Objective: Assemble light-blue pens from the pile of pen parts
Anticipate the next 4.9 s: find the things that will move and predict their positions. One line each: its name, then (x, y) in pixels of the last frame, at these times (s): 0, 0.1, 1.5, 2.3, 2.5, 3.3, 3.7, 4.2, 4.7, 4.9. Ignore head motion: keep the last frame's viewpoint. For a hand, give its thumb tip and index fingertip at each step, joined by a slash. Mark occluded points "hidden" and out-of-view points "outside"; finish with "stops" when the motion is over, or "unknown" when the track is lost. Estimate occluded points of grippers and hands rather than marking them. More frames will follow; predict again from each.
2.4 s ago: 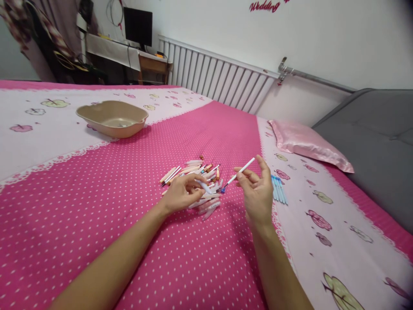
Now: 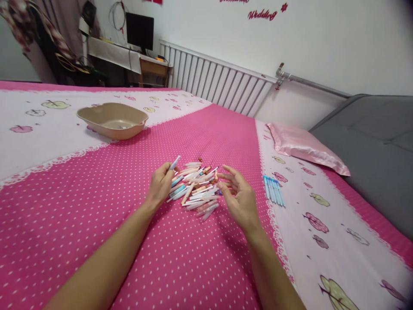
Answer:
white pen refill: (176, 161) (177, 166) hidden (214, 188) (214, 188) hidden hidden hidden hidden hidden
pale translucent pen front barrel: (172, 168) (171, 172) (192, 194) (203, 194) (205, 195) (203, 196) (201, 197) (198, 198) (196, 201) (196, 202)
light-blue pen rear barrel: hidden hidden (201, 197) (230, 177) (229, 178) (220, 182) (216, 184) stops
left hand: (175, 172)/(179, 173) (175, 176)/(174, 179) (207, 202)/(209, 204) (206, 194)/(204, 210) (206, 197)/(209, 209) (206, 196)/(203, 211) (205, 196)/(204, 210) (205, 193)/(197, 212) (204, 193)/(203, 212) (205, 194)/(199, 214)
right hand: (221, 183)/(223, 165) (219, 184)/(220, 167) (203, 199)/(198, 196) (229, 174)/(228, 177) (227, 174)/(227, 177) (219, 178)/(218, 180) (215, 180)/(214, 180) (209, 187)/(212, 179) stops

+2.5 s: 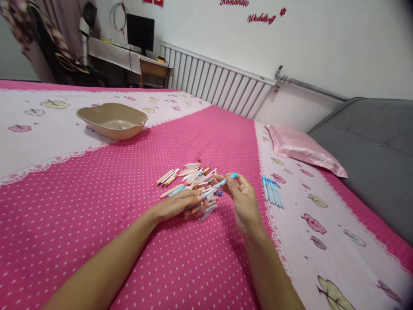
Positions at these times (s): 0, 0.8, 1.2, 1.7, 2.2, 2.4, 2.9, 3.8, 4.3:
pale translucent pen front barrel: (204, 195) (202, 197) (200, 197) (198, 199) (195, 201) (195, 202) (192, 202) (191, 207) (191, 208)
light-blue pen rear barrel: (228, 179) (219, 183) (216, 184) (215, 183) stops
left hand: (205, 197)/(208, 210) (205, 197)/(203, 211) (204, 197)/(203, 210) (205, 194)/(196, 213) (203, 194)/(202, 212) (204, 194)/(198, 214) (199, 192)/(205, 206) (203, 197)/(207, 208) (203, 196)/(206, 211)
right hand: (227, 175)/(226, 178) (218, 179)/(218, 180) (214, 180)/(214, 181) (208, 188)/(212, 180) (208, 189)/(211, 176) (208, 188)/(211, 177) (205, 191)/(200, 188) (201, 193)/(204, 185) (206, 190)/(207, 177)

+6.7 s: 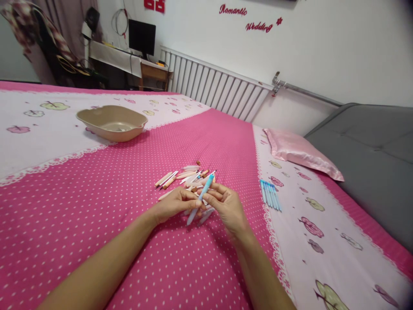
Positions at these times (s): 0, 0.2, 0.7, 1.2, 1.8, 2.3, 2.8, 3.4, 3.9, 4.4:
pale translucent pen front barrel: (194, 213) (193, 209) (187, 172) hidden hidden (203, 175) (202, 186) (209, 189) (211, 188) (214, 188)
light-blue pen rear barrel: (208, 184) (204, 182) (197, 161) (206, 168) (208, 169) (210, 165) (207, 177) (221, 183) (225, 182) (225, 180)
small blue pen end cap: hidden hidden hidden hidden hidden (215, 177) (217, 185) (240, 175) (237, 177) (234, 175)
left hand: (203, 205)/(202, 215) (203, 200)/(202, 209) (197, 176)/(194, 180) (200, 176)/(195, 175) (203, 179)/(198, 175) (216, 180)/(215, 175) (220, 189)/(216, 184) (216, 192)/(221, 187) (215, 191)/(217, 197) (217, 189)/(218, 196)
right hand: (203, 194)/(202, 186) (207, 190)/(208, 178) (226, 183)/(227, 173) (235, 181)/(235, 171) (237, 180)/(237, 170) (227, 184)/(226, 177) (219, 186)/(214, 180) (241, 178)/(241, 172) (238, 180)/(236, 173) (233, 180)/(235, 170)

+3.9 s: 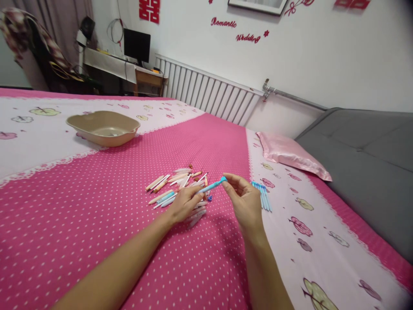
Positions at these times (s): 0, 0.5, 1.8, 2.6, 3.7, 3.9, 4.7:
pale translucent pen front barrel: (201, 191) (203, 191) (199, 186) (256, 180) (273, 202) stops
light-blue pen rear barrel: (214, 184) (213, 183) (198, 163) (262, 168) (271, 190) stops
small blue pen end cap: (223, 179) (220, 178) (199, 152) (265, 162) (271, 185) stops
left hand: (204, 193)/(207, 200) (205, 192)/(207, 198) (200, 179)/(206, 180) (236, 269)/(241, 240) stops
right hand: (224, 182)/(223, 175) (219, 182)/(222, 172) (198, 195)/(199, 195) (252, 189)/(250, 188) (276, 206)/(276, 209) (276, 206)/(276, 208) (278, 207)/(275, 203)

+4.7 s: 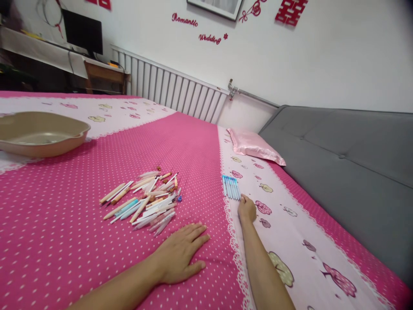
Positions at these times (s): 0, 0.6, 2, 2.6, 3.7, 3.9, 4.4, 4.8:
right hand: (244, 198)/(242, 195) (247, 198)/(246, 194) (198, 206)/(197, 202) (179, 238)/(195, 224) (166, 246)/(190, 228) unknown

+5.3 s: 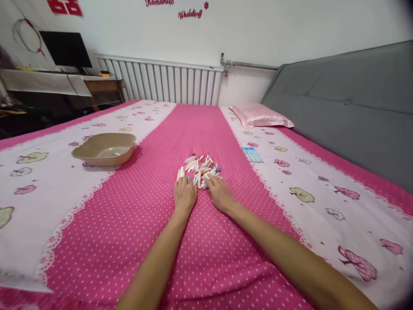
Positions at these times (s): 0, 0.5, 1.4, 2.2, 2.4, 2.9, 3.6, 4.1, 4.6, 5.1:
white pen refill: hidden hidden (200, 186) (202, 188) (203, 188) (204, 190) (224, 174) (228, 172) (223, 176) (217, 182)
pale blue pen barrel: hidden hidden (195, 191) (188, 188) (187, 190) (191, 197) (203, 188) (207, 191) stops
left hand: (197, 185)/(195, 184) (189, 188)/(189, 185) (194, 195)/(195, 190) (188, 190)/(186, 190) (188, 191)/(185, 190) (199, 193)/(197, 192) (202, 192)/(205, 194) (207, 195)/(209, 197) stops
right hand: (210, 187)/(203, 178) (208, 189)/(202, 181) (207, 195)/(198, 185) (211, 198)/(206, 182) (212, 198)/(206, 183) (211, 194)/(205, 183) (222, 177)/(221, 171) (226, 176)/(238, 155) (221, 180)/(228, 160) (215, 186)/(214, 168)

